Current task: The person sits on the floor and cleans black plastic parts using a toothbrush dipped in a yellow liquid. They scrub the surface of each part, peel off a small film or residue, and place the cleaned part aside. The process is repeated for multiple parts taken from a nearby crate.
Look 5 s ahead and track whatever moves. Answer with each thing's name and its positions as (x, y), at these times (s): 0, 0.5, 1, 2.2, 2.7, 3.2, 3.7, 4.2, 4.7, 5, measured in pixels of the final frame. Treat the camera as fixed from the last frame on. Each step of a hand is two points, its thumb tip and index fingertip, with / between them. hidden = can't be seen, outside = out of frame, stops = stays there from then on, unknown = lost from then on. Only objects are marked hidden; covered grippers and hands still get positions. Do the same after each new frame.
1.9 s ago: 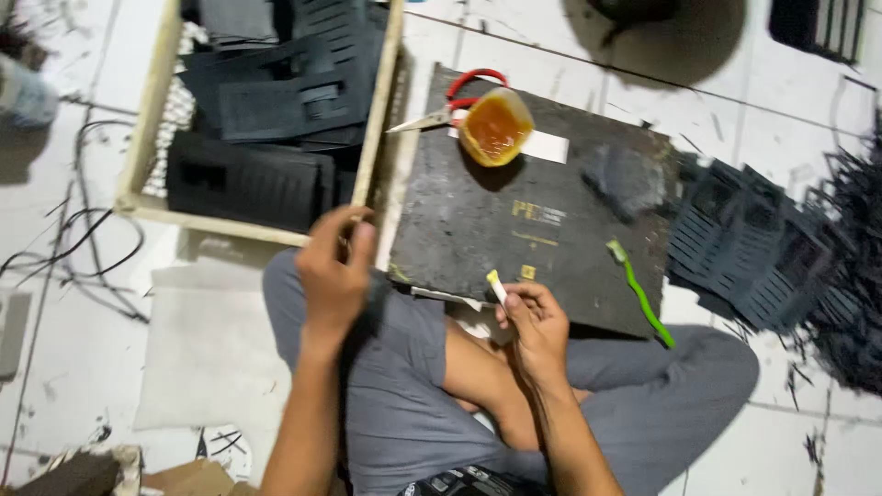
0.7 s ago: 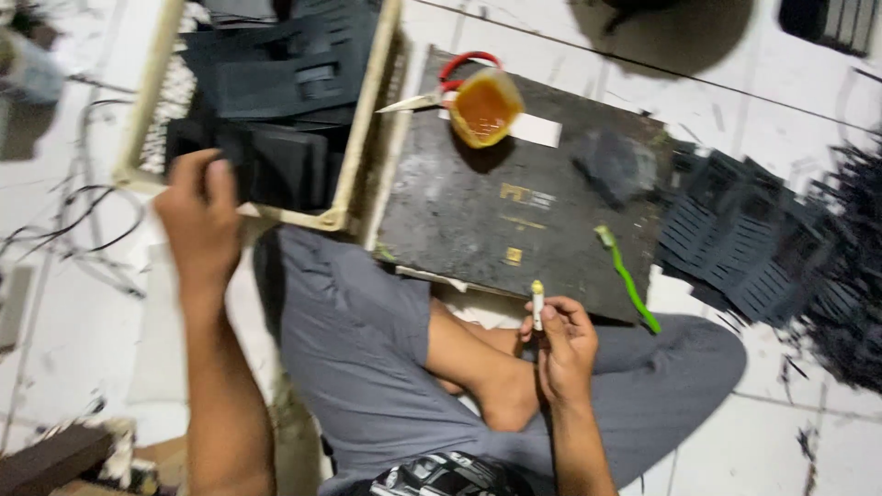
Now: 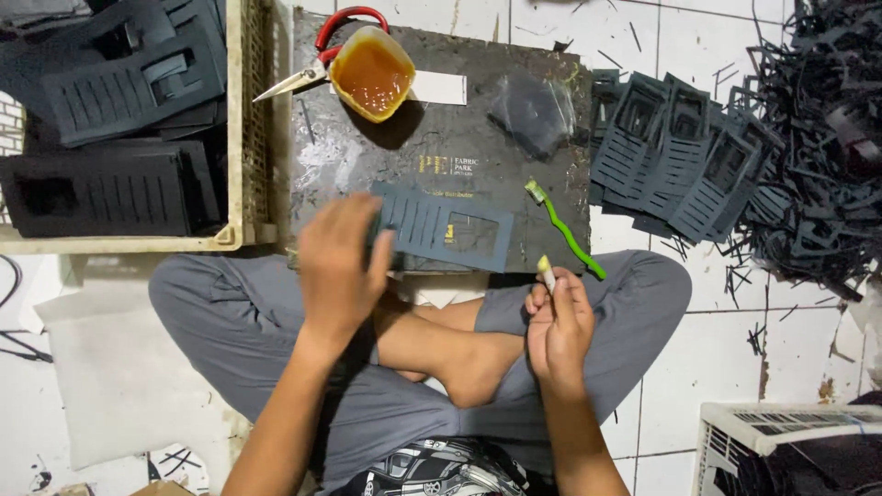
dark slotted panel with window cutout: (438, 227) (411, 210) (412, 212) (421, 208) (422, 212) (422, 211) (421, 213) (426, 213) (422, 212) (418, 213)
small white glue applicator stick: (547, 274) (460, 183) (374, 70) (518, 171) (462, 192) (459, 236) (454, 213) (461, 249) (500, 197) (394, 94)
left hand: (390, 230)/(380, 198) (435, 227)/(439, 184) (432, 226)/(435, 185) (425, 216)/(430, 177) (425, 215)/(434, 180) (426, 215)/(435, 182) (425, 215)/(435, 182) (427, 217)/(435, 181) (428, 218)/(430, 178) (428, 221)/(427, 179)
right hand: (563, 279)/(557, 271) (483, 188)/(475, 173) (375, 79)/(375, 62) (530, 181)/(532, 159) (475, 204)/(467, 190) (471, 243)/(463, 234) (468, 219)/(458, 211) (471, 251)/(464, 245) (508, 213)/(511, 201) (403, 105)/(404, 95)

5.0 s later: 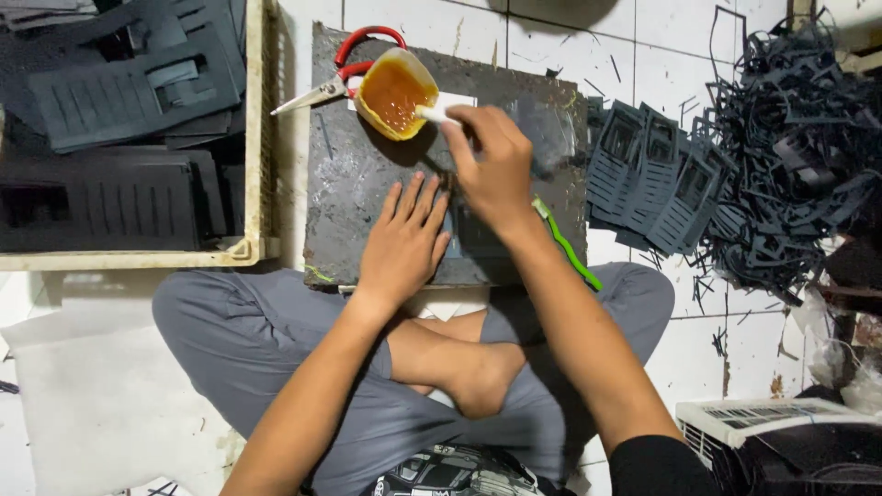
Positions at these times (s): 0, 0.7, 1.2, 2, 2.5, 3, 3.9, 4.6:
small white glue applicator stick: (436, 114) (448, 115) (531, 200) (519, 214) (518, 212) (527, 211) (576, 210) (402, 88)
right hand: (444, 125)/(446, 115) (457, 112)/(459, 109) (552, 207)/(548, 199) (521, 224)/(525, 216) (522, 222)/(522, 214) (529, 220)/(529, 213) (589, 214)/(583, 210) (411, 89)/(411, 79)

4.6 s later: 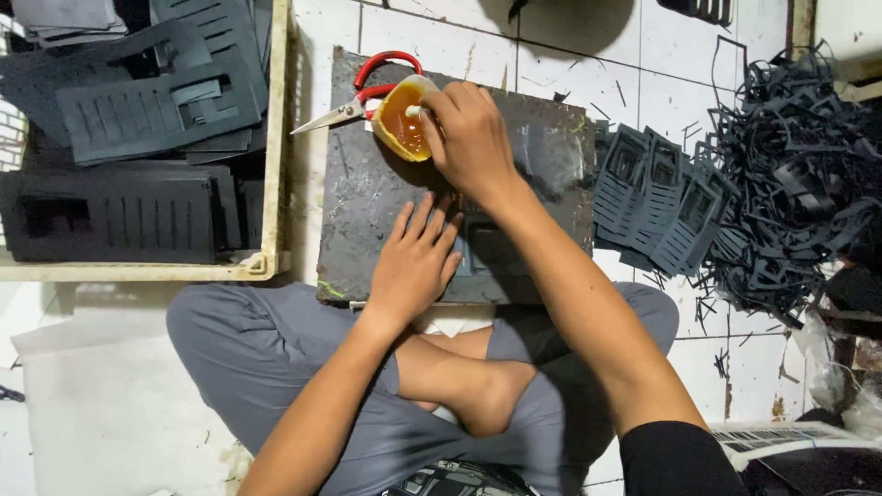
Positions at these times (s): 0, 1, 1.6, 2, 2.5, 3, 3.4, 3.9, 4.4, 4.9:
small white glue applicator stick: (418, 112) (560, 193) (550, 228) (549, 239) (548, 251) (547, 274) (590, 216) (426, 116) (450, 147) (541, 265)
left hand: (458, 251)/(453, 215) (463, 253)/(466, 209) (507, 253)/(517, 221) (501, 271)/(509, 220) (501, 270)/(509, 212) (501, 267)/(508, 208) (452, 251)/(460, 202) (444, 267)/(440, 214) (445, 270)/(445, 214) (450, 268)/(455, 214)
right hand: (426, 113)/(426, 103) (582, 192)/(573, 187) (551, 235)/(547, 227) (550, 241)/(545, 237) (550, 250)/(545, 250) (548, 270)/(544, 269) (593, 229)/(591, 216) (430, 114)/(436, 110) (459, 154)/(458, 145) (553, 280)/(554, 270)

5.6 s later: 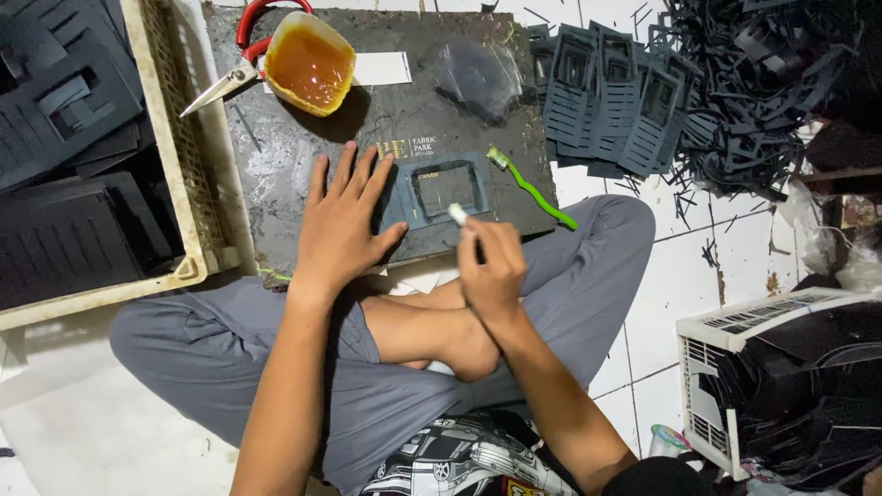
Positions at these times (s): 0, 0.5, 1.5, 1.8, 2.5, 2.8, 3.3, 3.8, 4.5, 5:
dark slotted panel with window cutout: (408, 197) (406, 195) (411, 201) (410, 199) (429, 208) stops
small white glue applicator stick: (459, 215) (455, 214) (519, 211) stops
clear plastic film piece: hidden hidden hidden (479, 80) (493, 210) (477, 244) (487, 252) (483, 201) (426, 175) (444, 201)
left hand: (402, 228)/(390, 154) (401, 225)/(387, 153) (379, 195)/(366, 175) (362, 187)/(327, 161) (455, 230)/(462, 246) (457, 251)/(468, 274) (489, 264)/(466, 231) (497, 200)/(499, 175) (458, 170)/(454, 196) (420, 231)/(417, 243)
right hand: (469, 229)/(464, 225) (462, 227)/(458, 223) (508, 182)/(515, 176) (478, 122)/(475, 107) (502, 237)/(499, 223) (494, 272)/(499, 268) (508, 268)/(519, 228) (620, 223)/(608, 206) (533, 226)/(544, 205) (478, 204)/(479, 205)

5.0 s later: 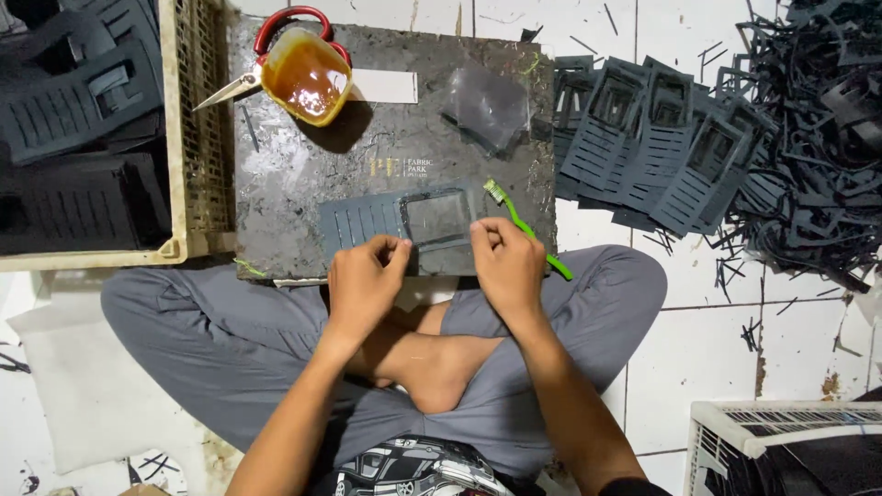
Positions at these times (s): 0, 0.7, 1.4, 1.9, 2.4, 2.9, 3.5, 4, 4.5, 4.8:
dark slotted panel with window cutout: (398, 225) (398, 225) (394, 225) (385, 229) (380, 224) (384, 220) stops
left hand: (404, 246)/(402, 256) (402, 241)/(395, 256) (401, 242)/(390, 250) (397, 194)/(389, 174) (398, 195)/(387, 181) (398, 196)/(383, 181) (396, 194)/(381, 180) (432, 180)/(423, 161) (447, 185)/(458, 155) (441, 188)/(457, 151)
right hand: (474, 229)/(475, 230) (469, 223)/(478, 233) (466, 219)/(471, 220) (423, 238)/(405, 218) (427, 262)/(403, 246) (430, 222)/(413, 197) (458, 216)/(437, 189) (481, 217)/(457, 197) (482, 230)/(461, 212) (486, 235)/(464, 215)

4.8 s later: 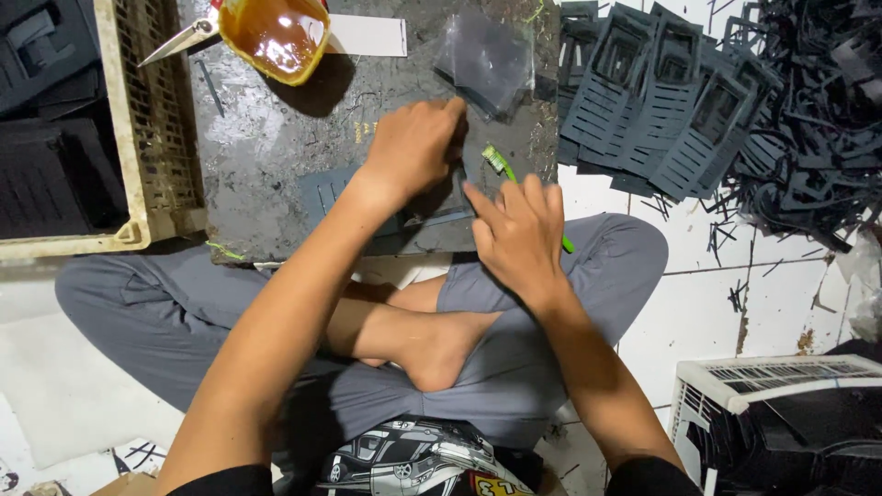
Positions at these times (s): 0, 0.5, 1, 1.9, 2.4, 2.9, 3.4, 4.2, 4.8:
dark slotted panel with window cutout: (383, 200) (384, 195) (394, 190) (395, 188) (383, 176) (394, 198) (506, 251) (672, 112) (672, 112)
small white glue applicator stick: (512, 215) (512, 215) (512, 215) (512, 215) (512, 215) (512, 215) (512, 215) (512, 215) (501, 200)
clear plastic film piece: (429, 192) (429, 188) (435, 184) (436, 182) (429, 171) (402, 159) (519, 223) (691, 81) (691, 81)
left hand: (434, 159)/(450, 117) (447, 154)/(448, 122) (403, 219)/(391, 165) (404, 215)/(391, 155) (381, 199)/(359, 132) (384, 244)/(387, 223) (402, 309)/(410, 281) (370, 274)/(371, 280) (234, 294)/(255, 310)
right hand: (487, 211)/(463, 189) (481, 236)/(460, 211) (441, 249)/(416, 220) (464, 239)/(443, 212) (492, 277)/(484, 247) (444, 283)/(439, 249) (558, 296)/(561, 269) (619, 204)/(613, 199) (510, 220)/(504, 203)

